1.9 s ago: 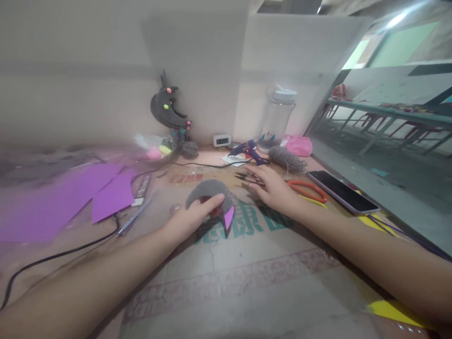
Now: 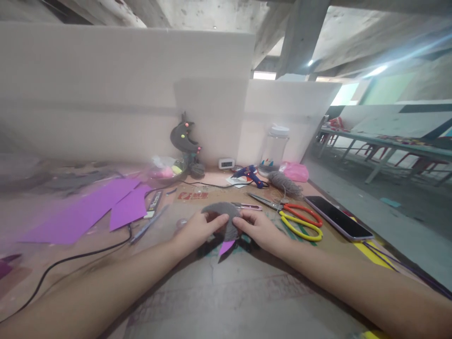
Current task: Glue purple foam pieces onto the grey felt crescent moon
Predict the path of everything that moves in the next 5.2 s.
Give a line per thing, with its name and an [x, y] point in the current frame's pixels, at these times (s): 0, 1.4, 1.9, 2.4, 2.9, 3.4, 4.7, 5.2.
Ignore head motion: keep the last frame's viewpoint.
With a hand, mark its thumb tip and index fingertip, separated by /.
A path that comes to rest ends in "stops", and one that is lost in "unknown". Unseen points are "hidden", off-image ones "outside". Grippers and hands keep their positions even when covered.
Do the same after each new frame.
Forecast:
grey yarn-wrapped crescent with purple tip: [227, 211] [218, 200] [229, 207] [228, 202] [223, 201] [219, 197] [211, 196] [211, 199]
blue hot glue gun: [249, 173] [249, 173] [249, 173] [249, 173] [249, 173] [249, 173] [262, 221] [261, 225]
left hand: [229, 215]/[225, 226] [223, 207]/[215, 222] [229, 216]/[226, 219] [226, 211]/[220, 224] [221, 203]/[218, 216] [225, 205]/[221, 211] [219, 203]/[215, 208] [221, 207]/[218, 210]
right hand: [231, 220]/[239, 231] [232, 223]/[232, 233] [234, 226]/[235, 229] [237, 224]/[229, 220] [255, 192]/[255, 191] [251, 179]/[253, 174] [257, 229]/[257, 228] [253, 234]/[260, 234]

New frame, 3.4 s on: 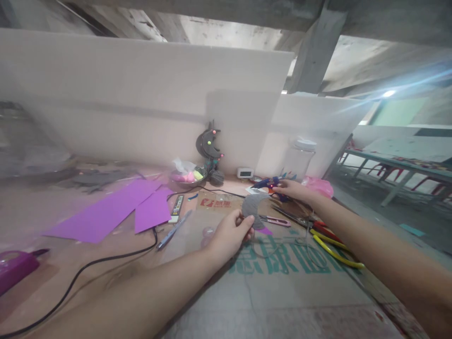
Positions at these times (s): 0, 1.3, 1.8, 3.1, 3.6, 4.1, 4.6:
blue hot glue gun: [270, 185] [304, 237] [300, 243] [298, 242] [299, 240] [301, 238] [299, 231]
right hand: [273, 190]/[274, 186] [296, 247]/[294, 246] [289, 252]/[296, 253] [287, 251]/[295, 254] [288, 246]/[298, 251] [290, 244]/[298, 248] [290, 238]/[292, 238]

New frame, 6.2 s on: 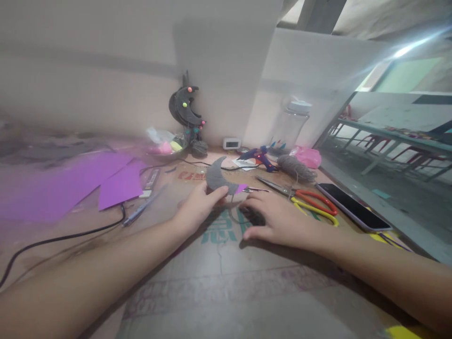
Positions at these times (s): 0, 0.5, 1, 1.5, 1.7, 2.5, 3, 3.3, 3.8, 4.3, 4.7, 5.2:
grey yarn-wrapped crescent with purple tip: [215, 178] [223, 190] [220, 174] [226, 181] [226, 181] [223, 178] [227, 181] [228, 185] [225, 178] [224, 178] [225, 179] [228, 181]
left hand: [229, 187]/[223, 193] [231, 192]/[226, 176] [231, 193]/[233, 188] [237, 209]/[236, 198] [238, 210]/[235, 202] [240, 204]/[230, 195] [244, 207]/[233, 200] [231, 190]/[230, 193] [233, 194]/[232, 191] [239, 203]/[240, 196] [237, 203]/[240, 197] [240, 205]/[243, 202]
right hand: [241, 230]/[241, 209] [241, 224]/[245, 225] [237, 212]/[235, 214] [242, 220]/[242, 233] [251, 215]/[247, 222] [261, 190]/[262, 199] [258, 189]/[259, 197] [260, 186]/[257, 176] [252, 199]/[254, 211] [252, 199]/[255, 210] [255, 196]/[256, 197] [251, 203]/[250, 209]

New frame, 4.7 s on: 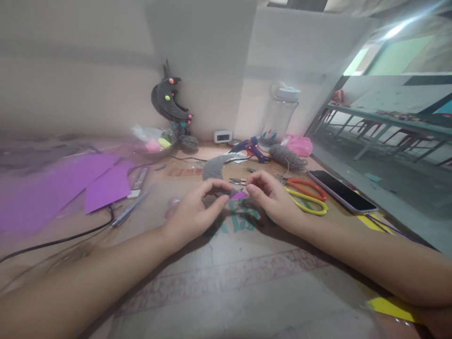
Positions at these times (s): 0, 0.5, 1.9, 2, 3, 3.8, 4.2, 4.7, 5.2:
left hand: [226, 195]/[229, 190] [229, 197]/[232, 195] [233, 202]/[230, 192] [233, 201]/[231, 192] [230, 204]/[232, 194] [232, 202]/[235, 195] stops
right hand: [244, 187]/[245, 189] [241, 195]/[240, 201] [249, 189]/[252, 186] [244, 201]/[248, 195] [242, 206]/[246, 206] [244, 204]/[246, 205] [242, 205]/[246, 206] [244, 195]/[241, 197] [245, 188]/[241, 190]

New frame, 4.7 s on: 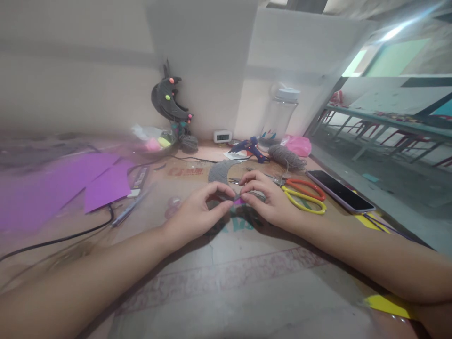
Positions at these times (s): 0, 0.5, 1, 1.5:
left hand: [233, 201]/[233, 198] [233, 201]/[233, 197] [224, 184]/[228, 184] [221, 183]/[212, 159]

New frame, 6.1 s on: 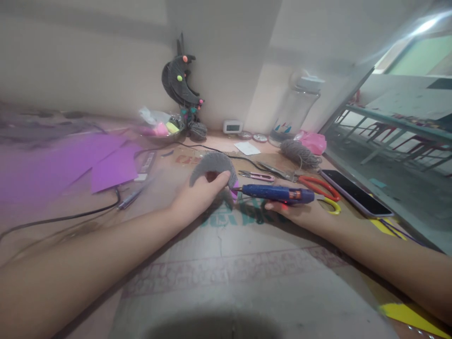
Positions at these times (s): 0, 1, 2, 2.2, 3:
blue hot glue gun: [278, 194] [278, 195] [280, 190] [281, 190] [280, 185]
right hand: [263, 203]/[273, 203] [262, 204]/[273, 203] [264, 199]/[272, 198] [263, 197]/[268, 195] [266, 191]/[274, 192]

